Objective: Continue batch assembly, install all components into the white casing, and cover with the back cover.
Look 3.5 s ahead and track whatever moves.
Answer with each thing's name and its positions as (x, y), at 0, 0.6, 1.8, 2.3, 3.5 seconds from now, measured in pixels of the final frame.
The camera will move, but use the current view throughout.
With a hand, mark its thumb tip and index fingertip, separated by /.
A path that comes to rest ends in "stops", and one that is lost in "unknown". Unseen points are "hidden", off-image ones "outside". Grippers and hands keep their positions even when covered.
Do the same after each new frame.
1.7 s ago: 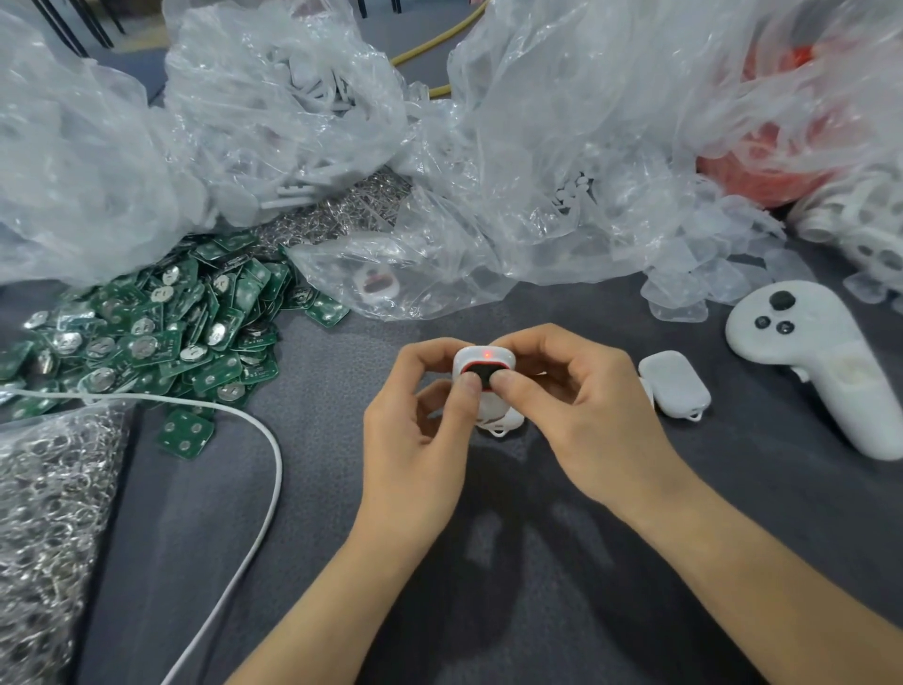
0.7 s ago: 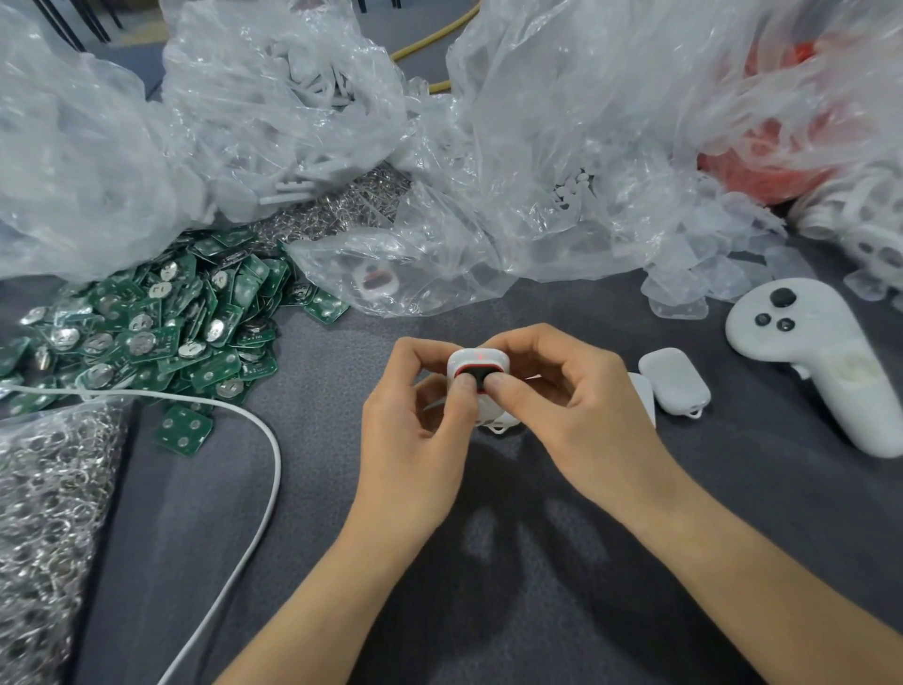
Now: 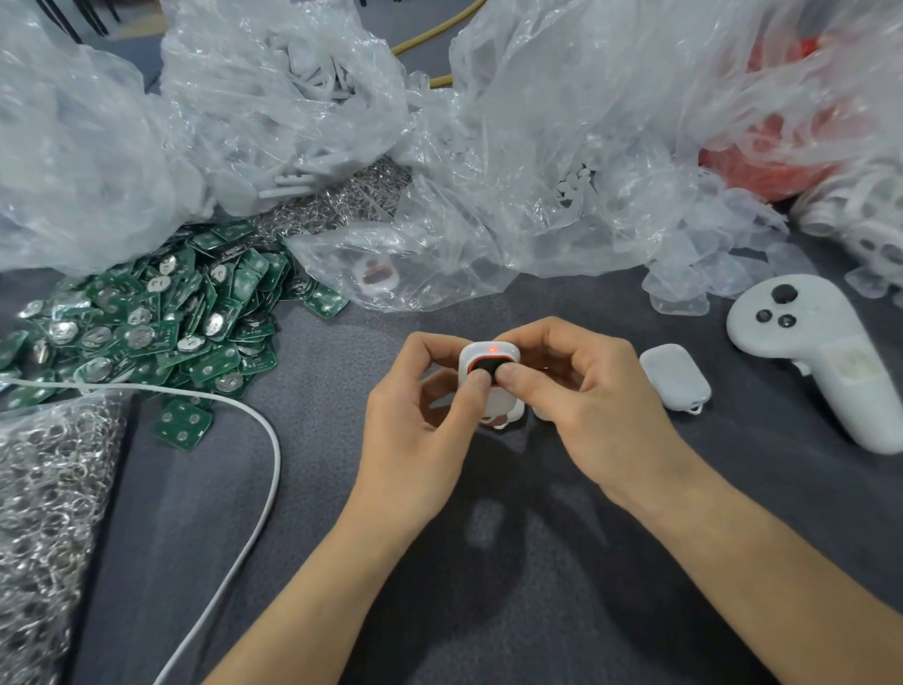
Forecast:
left hand: (483, 372)/(486, 363) (458, 345)/(477, 362) (496, 373)/(483, 377) (478, 379)/(478, 384) (479, 371)/(477, 366)
right hand: (492, 370)/(481, 354) (486, 376)/(479, 349) (492, 370)/(478, 352) (489, 373)/(475, 352) (485, 388)/(467, 355)

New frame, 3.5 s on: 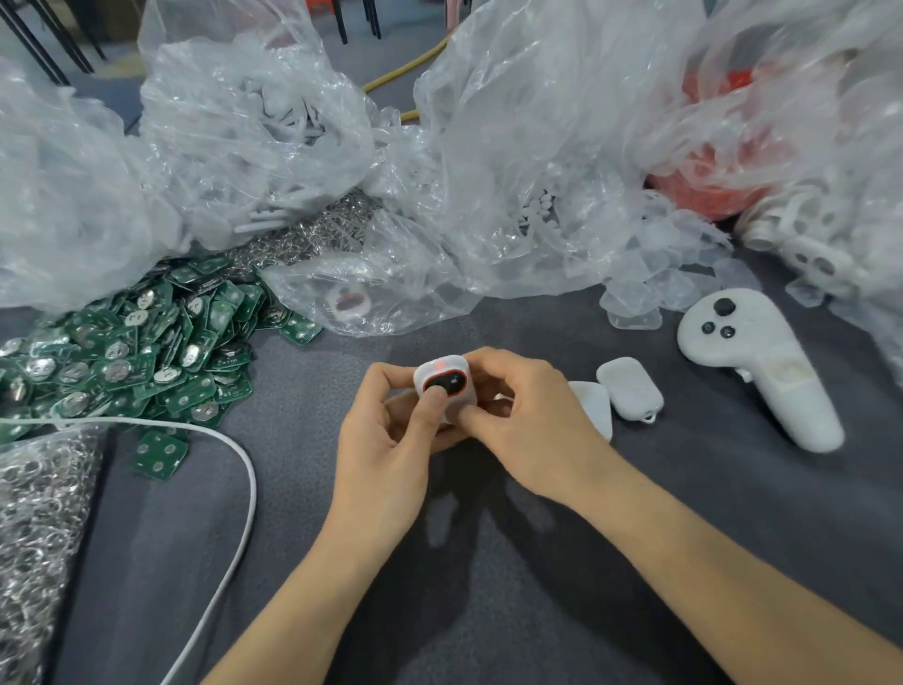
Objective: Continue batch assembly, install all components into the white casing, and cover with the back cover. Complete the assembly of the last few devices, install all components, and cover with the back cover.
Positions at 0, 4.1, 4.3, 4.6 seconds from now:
assembled white key fob with red-rimmed black button: (444, 387) hidden hidden (564, 360)

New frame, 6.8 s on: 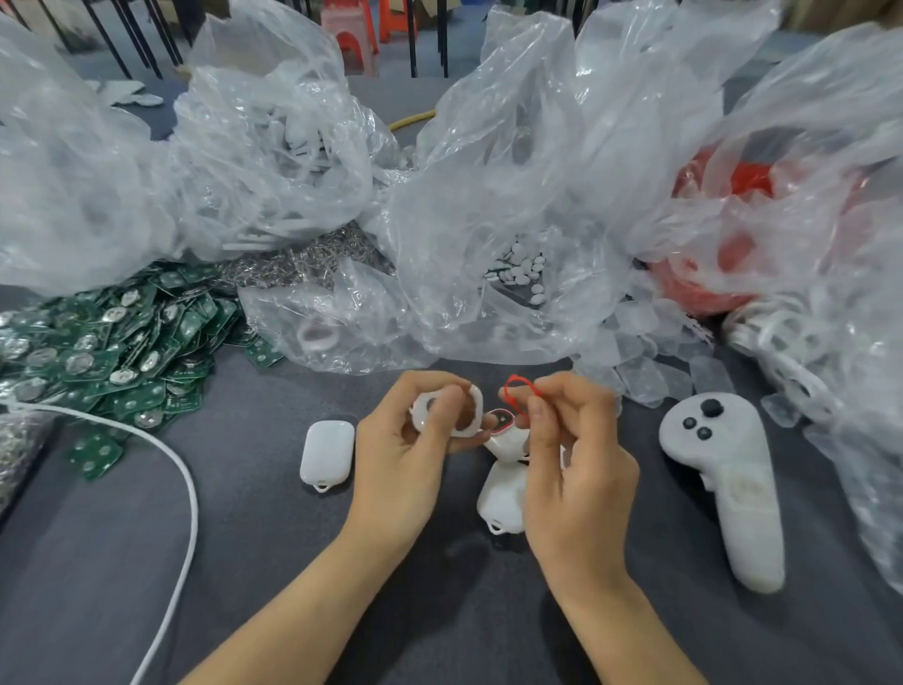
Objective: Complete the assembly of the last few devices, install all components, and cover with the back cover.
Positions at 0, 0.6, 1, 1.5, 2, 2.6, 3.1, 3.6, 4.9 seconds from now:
white front casing with two holes: (447, 411) (465, 406) (490, 396) (502, 412) (495, 412) (487, 429) (480, 422) (489, 429) (495, 421)
red oval ring: (518, 391) (500, 397) (509, 396) (512, 399) (508, 398) (495, 412) (488, 408) (499, 415) (497, 407)
left hand: (451, 387)/(475, 395) (472, 405)/(495, 394) (495, 410)/(494, 373) (483, 412)/(500, 376) (483, 411)/(502, 381) (482, 408)/(498, 404) (473, 400)/(491, 402) (480, 408)/(494, 401) (484, 410)/(495, 376)
right hand: (541, 395)/(535, 375) (498, 412)/(514, 380) (506, 409)/(517, 389) (511, 414)/(518, 384) (505, 412)/(513, 382) (475, 429)/(496, 406) (497, 418)/(484, 391) (507, 419)/(496, 399) (504, 411)/(503, 390)

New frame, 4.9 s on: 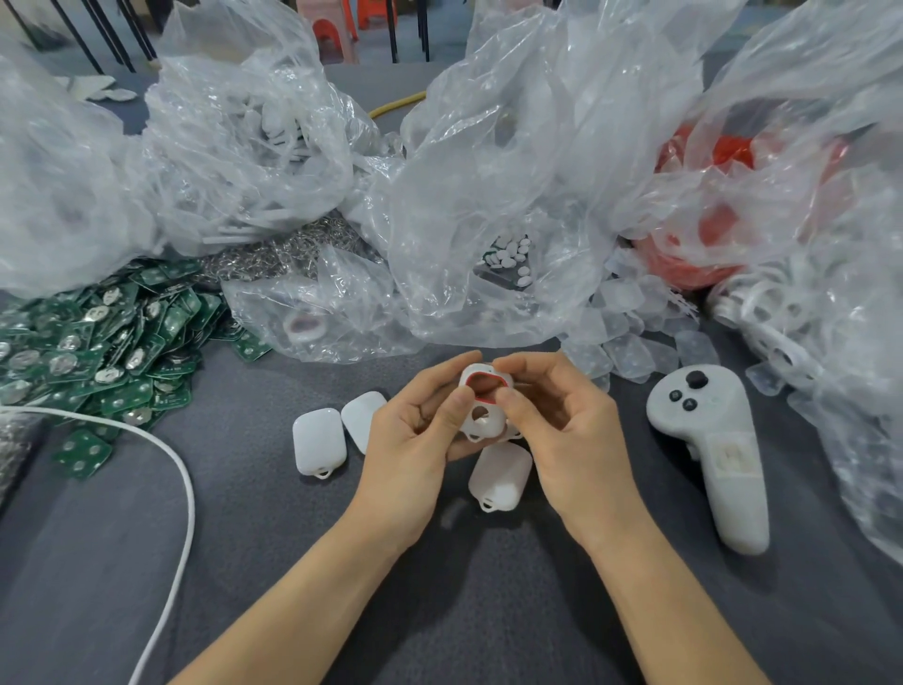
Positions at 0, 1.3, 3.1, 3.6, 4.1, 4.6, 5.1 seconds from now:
white front casing with two holes: (484, 401) (475, 422) (459, 398) (460, 397) (460, 397) (462, 385) (485, 393)
red oval ring: (485, 387) (470, 409) hidden hidden (465, 384) (476, 384) (488, 383)
left hand: (471, 390)/(482, 356) (509, 412)/(504, 375) (462, 364)/(494, 353) (455, 374)/(485, 355) (447, 385)/(484, 351) (463, 378)/(481, 354) (507, 420)/(489, 351)
right hand: (492, 391)/(490, 370) (515, 381)/(516, 390) outside (496, 390)/(484, 357) (518, 384)/(517, 363) (500, 381)/(510, 374) (515, 383)/(504, 375)

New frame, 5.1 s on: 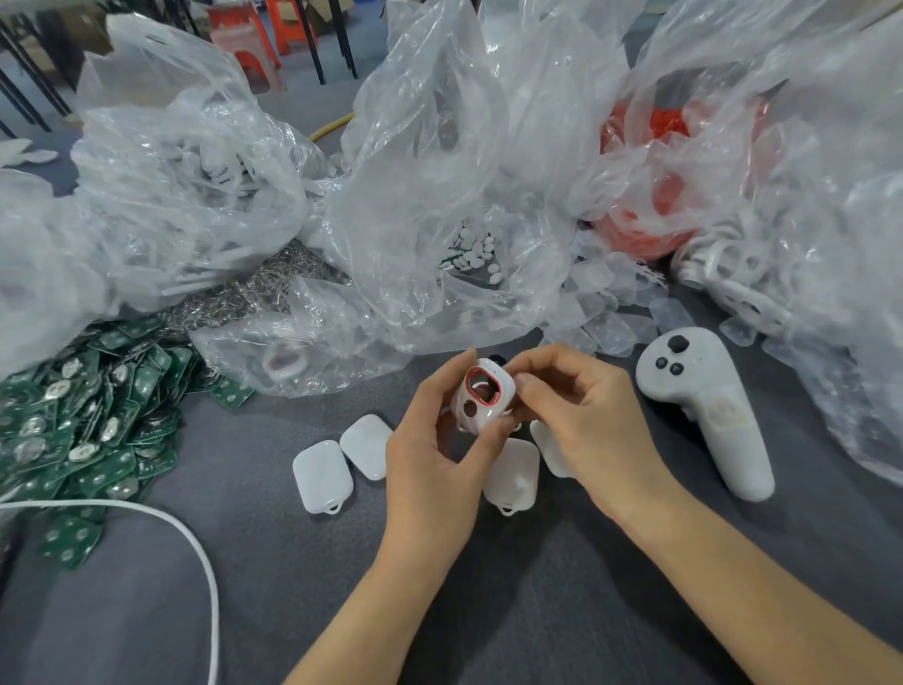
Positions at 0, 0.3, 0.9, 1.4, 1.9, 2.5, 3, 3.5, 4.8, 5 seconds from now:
white front casing with two holes: (483, 395) (483, 397) (487, 405) (491, 405) (487, 402) (480, 384) (461, 390) (449, 380) (477, 394) (483, 398)
black oval button: (492, 369) (491, 386) (496, 394) (498, 393) (493, 393) (477, 394) (459, 402) (439, 385) (463, 396) (469, 400)
left hand: (509, 418)/(479, 354) (504, 421)/(483, 356) (500, 427)/(488, 362) (514, 430)/(490, 360) (512, 425)/(477, 349) (468, 387)/(474, 352) (452, 391)/(465, 373) (458, 385)/(463, 355) (475, 403)/(497, 380) (480, 402)/(502, 382)
right hand: (510, 381)/(498, 374) (513, 392)/(502, 373) (489, 399)/(497, 373) (493, 407)/(485, 398) (503, 389)/(501, 402) (487, 412)/(489, 402) (499, 253)/(472, 259) (499, 266)/(506, 266) (557, 392)/(551, 375) (542, 397)/(544, 388)

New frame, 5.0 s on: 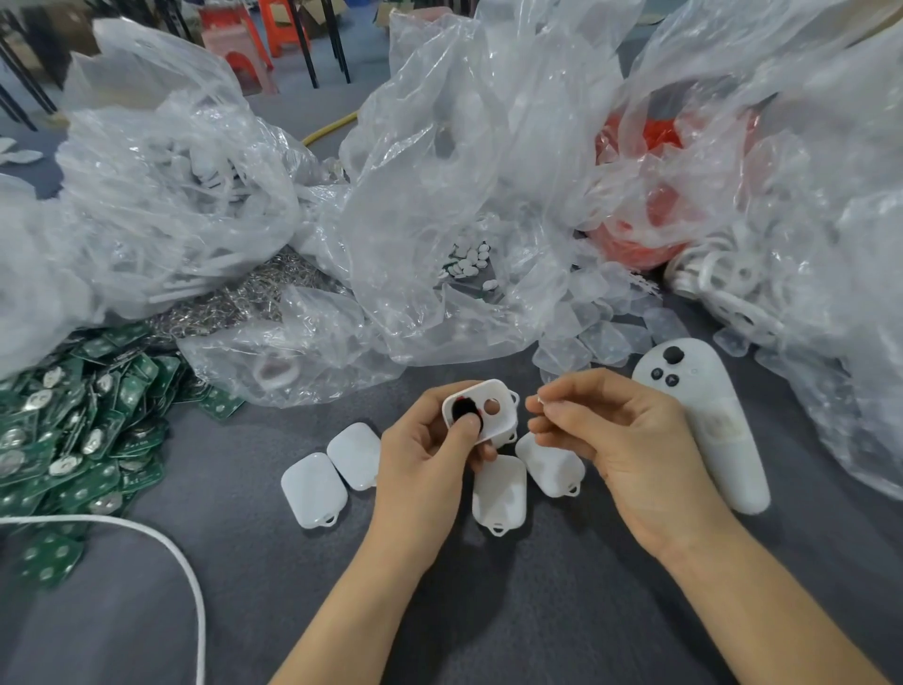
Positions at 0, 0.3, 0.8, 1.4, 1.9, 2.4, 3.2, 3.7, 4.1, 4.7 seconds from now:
white front casing with two holes: (480, 411) (487, 415) (509, 423) (516, 428) (525, 435) (532, 452) (546, 464) stops
black oval button: (466, 412) (473, 416) (494, 426) (502, 431) (510, 440) (519, 458) (532, 466) stops
small white round button: (542, 400) (539, 402) hidden hidden hidden hidden (561, 460) stops
translucent silicone pad: hidden hidden hidden hidden hidden hidden hidden (531, 412) (520, 426) (561, 415)
left hand: (476, 414)/(498, 394) (484, 419)/(503, 396) (501, 433)/(522, 395) (511, 438)/(532, 401) (548, 464)/(527, 396) (555, 464)/(527, 413) (576, 487)/(548, 426) (509, 428)/(494, 377) (486, 422)/(510, 404) (566, 501)/(530, 375)
right hand: (540, 410)/(542, 401) (533, 405)/(538, 399) (519, 418)/(538, 403) (518, 422)/(524, 400) (524, 425)/(523, 406) (513, 432)/(521, 414) (572, 337)/(567, 334) (546, 441)/(557, 436) (541, 437)/(539, 391) (584, 403)/(587, 400)

